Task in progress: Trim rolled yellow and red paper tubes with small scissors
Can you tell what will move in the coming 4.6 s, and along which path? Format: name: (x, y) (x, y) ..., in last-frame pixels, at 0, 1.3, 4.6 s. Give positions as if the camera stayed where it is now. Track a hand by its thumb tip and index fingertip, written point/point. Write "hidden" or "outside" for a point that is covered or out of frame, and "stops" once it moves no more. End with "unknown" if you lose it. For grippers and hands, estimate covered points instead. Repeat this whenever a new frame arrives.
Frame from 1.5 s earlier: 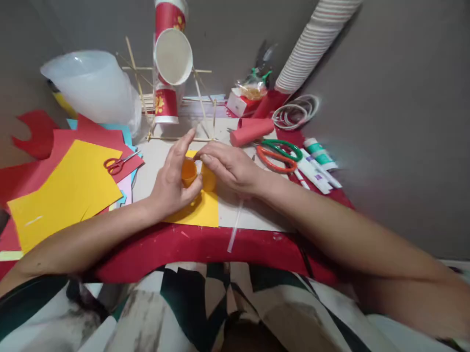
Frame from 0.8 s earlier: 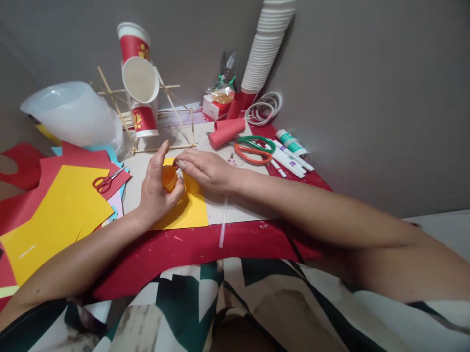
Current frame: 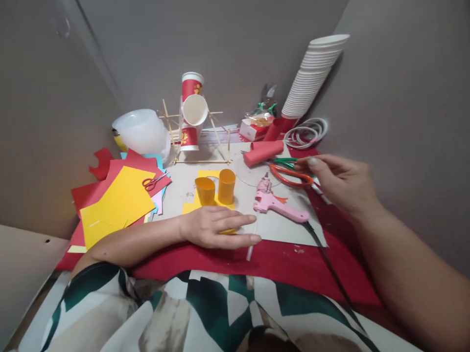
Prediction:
pink hot glue gun: (270, 200) (270, 200) (334, 166)
left hand: (239, 242)/(252, 240) (234, 229)/(244, 225) (239, 249)/(243, 244)
right hand: (303, 160)/(296, 165) (309, 160)/(299, 166) (323, 161)/(322, 157)

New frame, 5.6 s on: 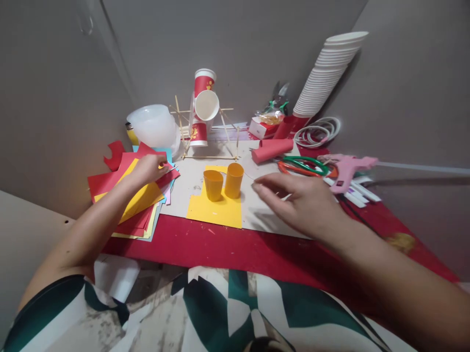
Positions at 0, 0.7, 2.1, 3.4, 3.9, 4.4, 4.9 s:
small red-handled scissors: (166, 168) (167, 162) (294, 161) (280, 168) (281, 163) (268, 167) (275, 163)
yellow paper sheet with round hole: (217, 203) (217, 203) (217, 203) (224, 208) (227, 205) (227, 210) (230, 210)
yellow paper tube: (234, 181) (234, 181) (234, 181) (239, 183) (246, 190) (246, 200) (245, 201)
yellow paper tube: (214, 185) (214, 185) (214, 185) (218, 190) (223, 193) (223, 196) (220, 196)
left hand: (168, 168)/(167, 167) (173, 165)/(171, 163) (195, 165)/(192, 165) (215, 171)/(208, 168) (219, 163)/(209, 161) (229, 165)/(217, 164) (225, 170)/(225, 177)
right hand: (257, 189)/(254, 189) (238, 214)/(232, 216) (277, 163)/(268, 178) (260, 173)/(261, 176) (262, 167)/(261, 173) (252, 176)/(249, 178) (254, 171)/(255, 173)

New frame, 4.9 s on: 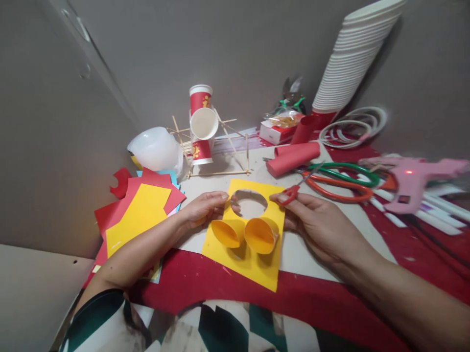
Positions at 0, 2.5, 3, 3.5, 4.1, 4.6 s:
small red-handled scissors: (295, 190) (293, 242) (297, 245) (297, 247) (297, 250) (296, 258)
yellow paper sheet with round hole: (245, 242) hidden hidden (251, 214) (252, 219) (254, 226)
yellow paper tube: (261, 236) hidden hidden (243, 239) (240, 240) (247, 256)
yellow paper tube: (228, 234) hidden hidden (197, 233) (198, 233) (204, 239)
right hand: (269, 196)/(271, 197) (282, 257)/(302, 275) (286, 259)/(312, 281) (285, 261)/(313, 283) (289, 263)/(329, 288) (283, 266)/(322, 293)

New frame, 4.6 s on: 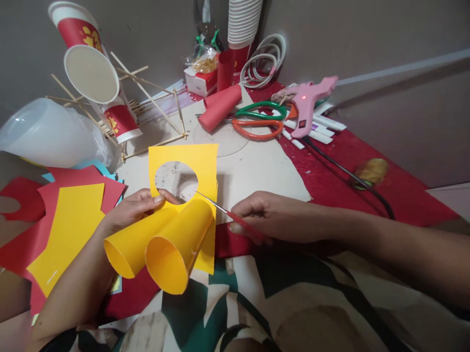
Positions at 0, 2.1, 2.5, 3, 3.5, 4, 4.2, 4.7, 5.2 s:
small red-handled scissors: (232, 216) (241, 236) (240, 234) (242, 238) (240, 239) (240, 238) (238, 239) (234, 239) (234, 241)
yellow paper sheet with round hole: (185, 205) hidden (182, 226) (182, 229) (179, 231) (178, 228) (179, 231) stops
yellow paper tube: (180, 246) hidden (209, 184) (214, 191) (214, 195) (210, 185) (211, 196) (209, 189) (213, 190)
yellow paper tube: (134, 245) hidden (158, 204) (161, 207) (161, 207) (161, 197) (163, 209) (161, 199) (161, 198)
right hand: (222, 232)/(256, 237) (238, 252)/(269, 258) (244, 252)/(271, 258) (243, 253)/(276, 259) (242, 253)/(275, 257) (240, 259)/(270, 263) (238, 254)/(269, 263) (233, 258)/(263, 264) (231, 257)/(263, 268)

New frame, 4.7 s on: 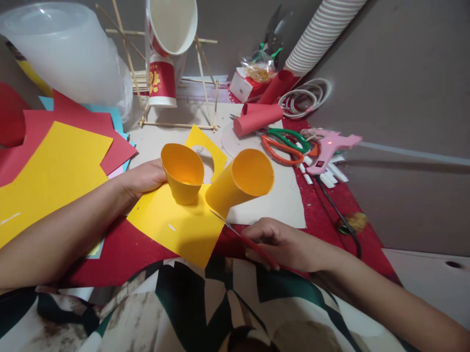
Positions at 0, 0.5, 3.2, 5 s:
small red-handled scissors: (241, 237) (241, 238) (258, 240) (264, 246)
yellow paper sheet with round hole: (189, 210) (188, 211) (206, 214) (205, 225)
yellow paper tube: (240, 182) (244, 184) (253, 178) (266, 185)
yellow paper tube: (184, 174) (184, 173) (178, 188) (182, 192)
left hand: (190, 185)/(186, 181) (191, 186)/(192, 181) (198, 184)/(198, 186) (204, 191)/(208, 192)
right hand: (237, 252)/(263, 265) (237, 251)/(262, 269) (249, 241)/(263, 260) (258, 253)/(255, 268)

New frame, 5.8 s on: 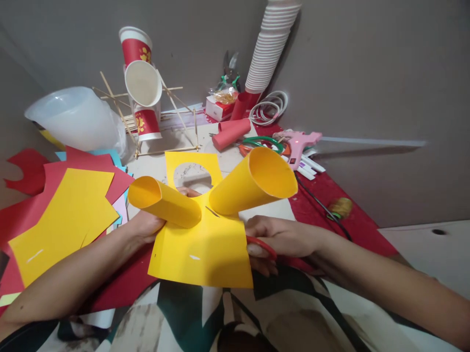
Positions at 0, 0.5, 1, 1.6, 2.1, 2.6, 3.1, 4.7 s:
small red-handled scissors: (254, 242) (261, 252) (263, 250) (213, 211) (209, 205) (219, 196) (226, 159) hidden
yellow paper sheet with round hole: (201, 229) (202, 231) (205, 231) (208, 236) (210, 234) (206, 224) (183, 206) (198, 166)
yellow paper tube: (252, 183) (246, 176) (212, 187) (245, 205) (254, 209) (239, 191) (239, 191) hidden
yellow paper tube: (164, 202) (164, 200) (170, 211) (179, 225) (180, 225) (183, 204) (170, 185) (233, 149)
left hand: (189, 199)/(192, 200) (193, 205)/(196, 201) (195, 211)/(204, 201) (193, 203)/(200, 206) (192, 205)/(197, 206) (191, 202)/(195, 198) (173, 187)/(175, 186) (165, 182)/(191, 182)
right hand: (246, 249)/(261, 267) (247, 258)/(261, 270) (245, 258)/(262, 266) (232, 253)/(247, 262) (226, 253)/(223, 260) (224, 215)/(235, 234) (215, 173)/(226, 188) (251, 163)/(237, 184)

